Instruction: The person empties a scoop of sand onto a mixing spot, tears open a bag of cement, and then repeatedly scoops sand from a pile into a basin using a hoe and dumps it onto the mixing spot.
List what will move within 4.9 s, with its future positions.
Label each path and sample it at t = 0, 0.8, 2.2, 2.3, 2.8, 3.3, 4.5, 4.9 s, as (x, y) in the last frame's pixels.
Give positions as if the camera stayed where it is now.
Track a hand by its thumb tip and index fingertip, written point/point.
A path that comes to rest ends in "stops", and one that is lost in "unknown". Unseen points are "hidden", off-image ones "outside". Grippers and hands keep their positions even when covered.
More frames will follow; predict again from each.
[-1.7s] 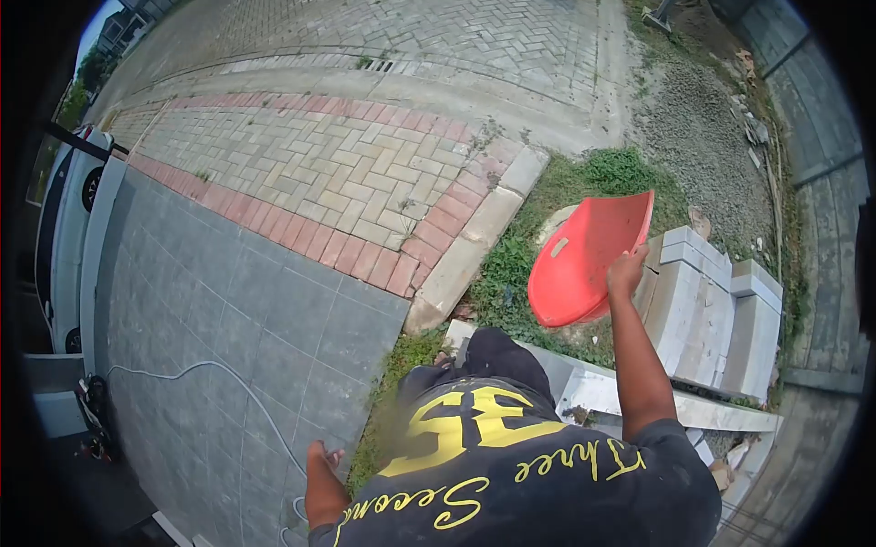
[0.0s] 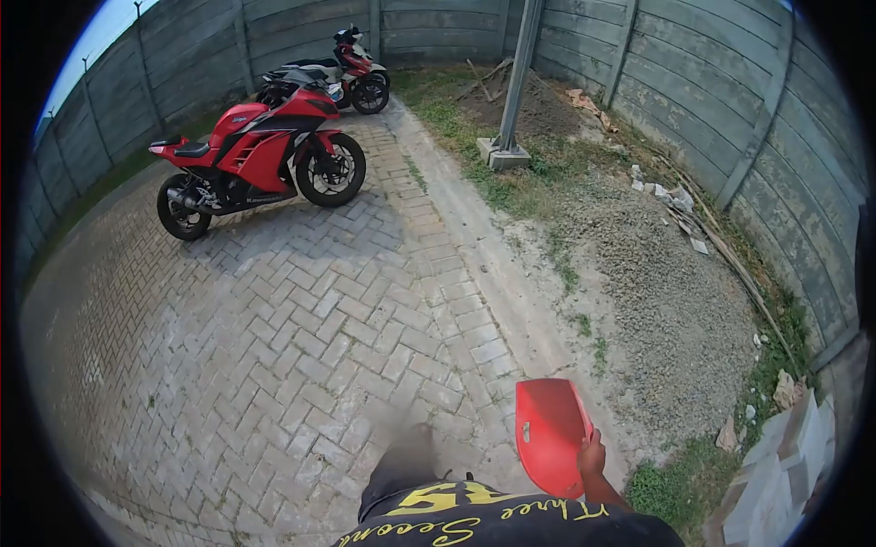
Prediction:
red plastic scoop basin: (552, 435) (482, 169) (462, 74) (467, 73) (477, 86) (454, 106) (465, 111) (465, 111)
hoe with wooden handle: (480, 81) (480, 81) (480, 81) (480, 81) (480, 81) (480, 81) (479, 81) (505, 78)
left hand: (318, 544)/outside (345, 233)/(343, 241) (451, 64)/(451, 66) (458, 64)/(458, 65) (470, 79)/(468, 80) (449, 103)/(446, 103) (467, 67)/(468, 73) (484, 84)/(485, 84)
right hand: (585, 438)/(596, 429) (486, 155)/(494, 157) (482, 76)/(480, 78) (486, 76)/(483, 77) (494, 90)/(491, 90) (465, 111)/(461, 113) (480, 85)/(481, 86) (501, 71)/(504, 72)

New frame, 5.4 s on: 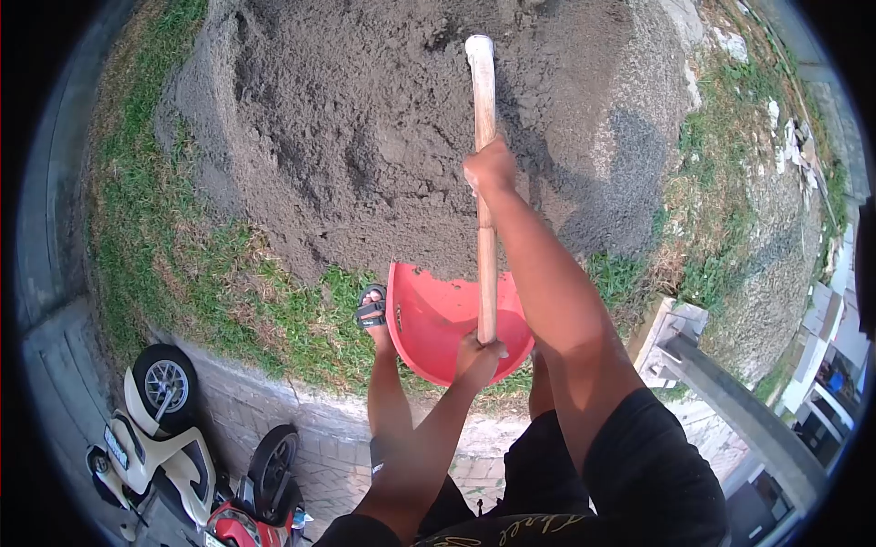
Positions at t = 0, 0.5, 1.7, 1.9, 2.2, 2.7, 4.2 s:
hoe with wooden handle: (486, 191) (499, 320) (488, 217) (497, 264) (496, 337) (444, 78) (612, 219)
left hand: (501, 347)/(497, 347) (508, 482)/(501, 481) (481, 370)/(478, 366) (490, 425)/(484, 420) (494, 501)/(485, 493) (451, 266)/(452, 257) (531, 384)/(528, 368)
right hand: (469, 159)/(489, 147) (481, 304)/(496, 296) (468, 187)/(477, 188) (468, 238)/(479, 238) (467, 327)/(482, 314) (387, 42)/(405, 33) (605, 175)/(609, 183)

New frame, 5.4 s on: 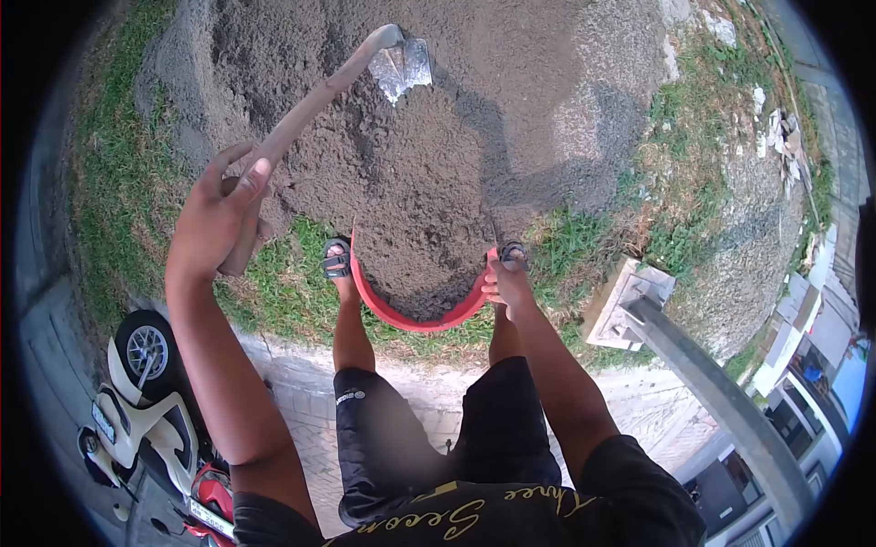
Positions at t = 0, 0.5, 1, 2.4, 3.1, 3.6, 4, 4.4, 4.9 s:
red plastic scoop basin: (423, 267) (415, 287) (414, 299) (602, 392) (611, 462) (631, 470) (653, 471) (674, 466) (690, 462)
hoe with wooden handle: (301, 116) (329, 105) (329, 105) (329, 105) hidden hidden hidden hidden hidden
left hand: (260, 160)/(253, 158) (342, 254)/(347, 260) (350, 248)/(362, 251) (675, 497)/(648, 501) (676, 481)/(667, 483) (680, 483)/(673, 480) (689, 479)/(684, 479) (702, 471)/(698, 472) (712, 468)/(708, 469)
right hand: (490, 256)/(493, 263) (495, 244)/(498, 256) (502, 236)/(487, 254) (657, 524)/(632, 518) (612, 540)/(602, 532) (632, 525)/(625, 518) (655, 514)/(649, 509) (675, 501)/(670, 496) (691, 490)/(687, 487)

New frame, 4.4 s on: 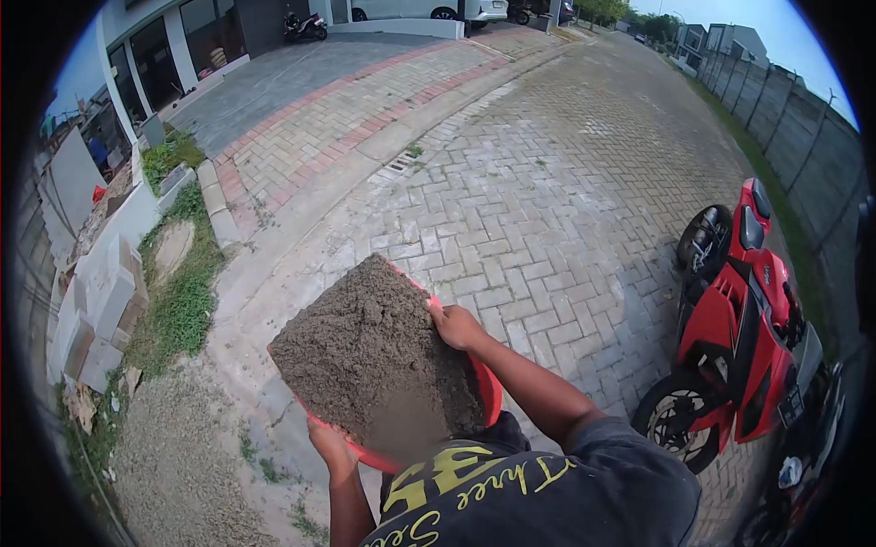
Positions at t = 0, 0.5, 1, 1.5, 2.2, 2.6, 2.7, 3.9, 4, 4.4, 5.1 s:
red plastic scoop basin: (386, 369) (269, 186) (234, 145) (210, 117) (165, 104) (146, 112) (142, 113) (113, 138) (112, 145) (108, 160) (106, 168)
left hand: (303, 416)/(324, 419) (228, 222)/(240, 221) (208, 167)/(215, 166) (191, 132)/(197, 132) (153, 118)/(156, 117) (135, 122)/(139, 123) (131, 123)/(135, 124) (104, 148)/(107, 149) (103, 156)/(107, 156) (100, 175)/(104, 172) (101, 184)/(101, 183)
right hand: (429, 302)/(441, 321) (300, 148)/(311, 163) (252, 121)/(259, 129) (224, 100)/(228, 105) (172, 92)/(176, 95) (153, 100)/(156, 104) (149, 102)/(152, 106) (120, 128)/(122, 129) (118, 135)/(120, 136) (106, 159)/(108, 156) (105, 165)/(106, 162)

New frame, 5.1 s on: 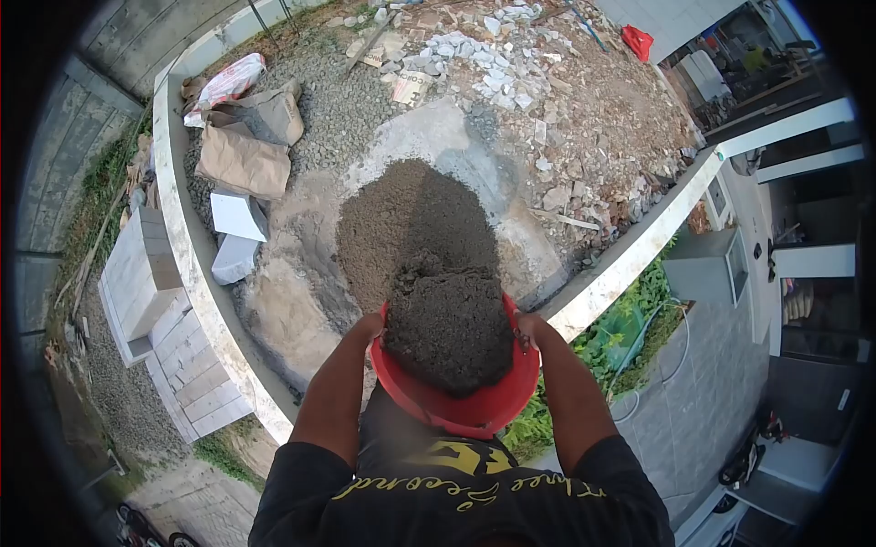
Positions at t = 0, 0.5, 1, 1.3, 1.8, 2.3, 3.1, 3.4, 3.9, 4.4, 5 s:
red plastic scoop basin: (453, 356) (452, 348) (446, 347) (441, 352) (427, 360) (522, 447) outside outside outside outside (261, 546)
left hand: (386, 325)/(386, 331) (377, 311)/(377, 315) (366, 310)/(368, 315) (360, 315)/(363, 316) (340, 316)/(348, 323) (431, 358)/(423, 365) (517, 518)/(516, 508) (506, 534)/(506, 523) outside outside outside
right hand: (514, 309)/(515, 329) (516, 293)/(514, 314) (519, 303)/(515, 320) (519, 302)/(515, 323) (514, 330)/(510, 331) (558, 483)/(557, 484) outside outside outside outside (258, 546)/(261, 546)

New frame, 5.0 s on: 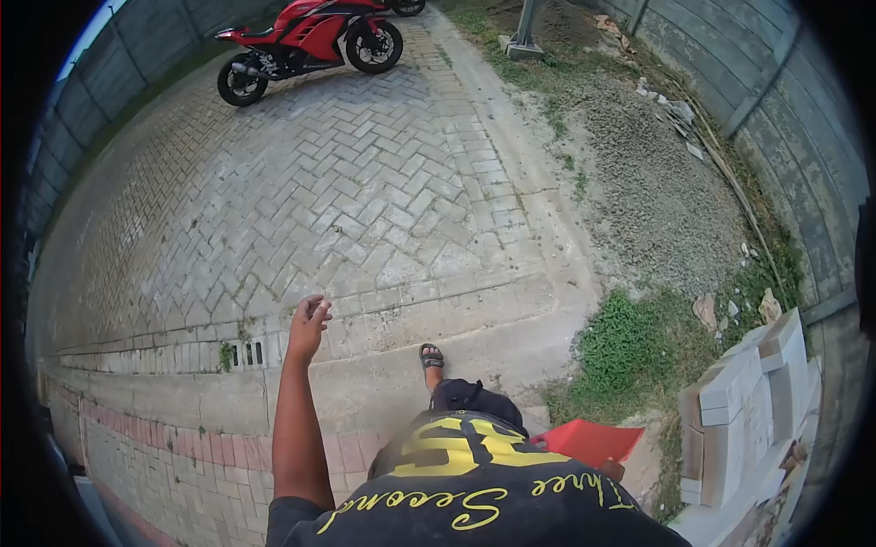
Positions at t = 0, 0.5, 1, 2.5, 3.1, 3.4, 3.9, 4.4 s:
red plastic scoop basin: (591, 447) (503, 157) (475, 40) outside outside (505, 6) (491, 18) (493, 17)
left hand: (324, 303)/(320, 296) (315, 236)/(316, 247) (405, 14)/(403, 17) outside outside (497, 2)/(495, 2) (485, 13)/(483, 13) (486, 12)/(484, 12)
right hand: (605, 447)/(603, 456) (521, 158)/(527, 161) (502, 40)/(499, 43) outside outside (518, 11)/(517, 13) (502, 24)/(501, 27) (507, 25)/(506, 29)

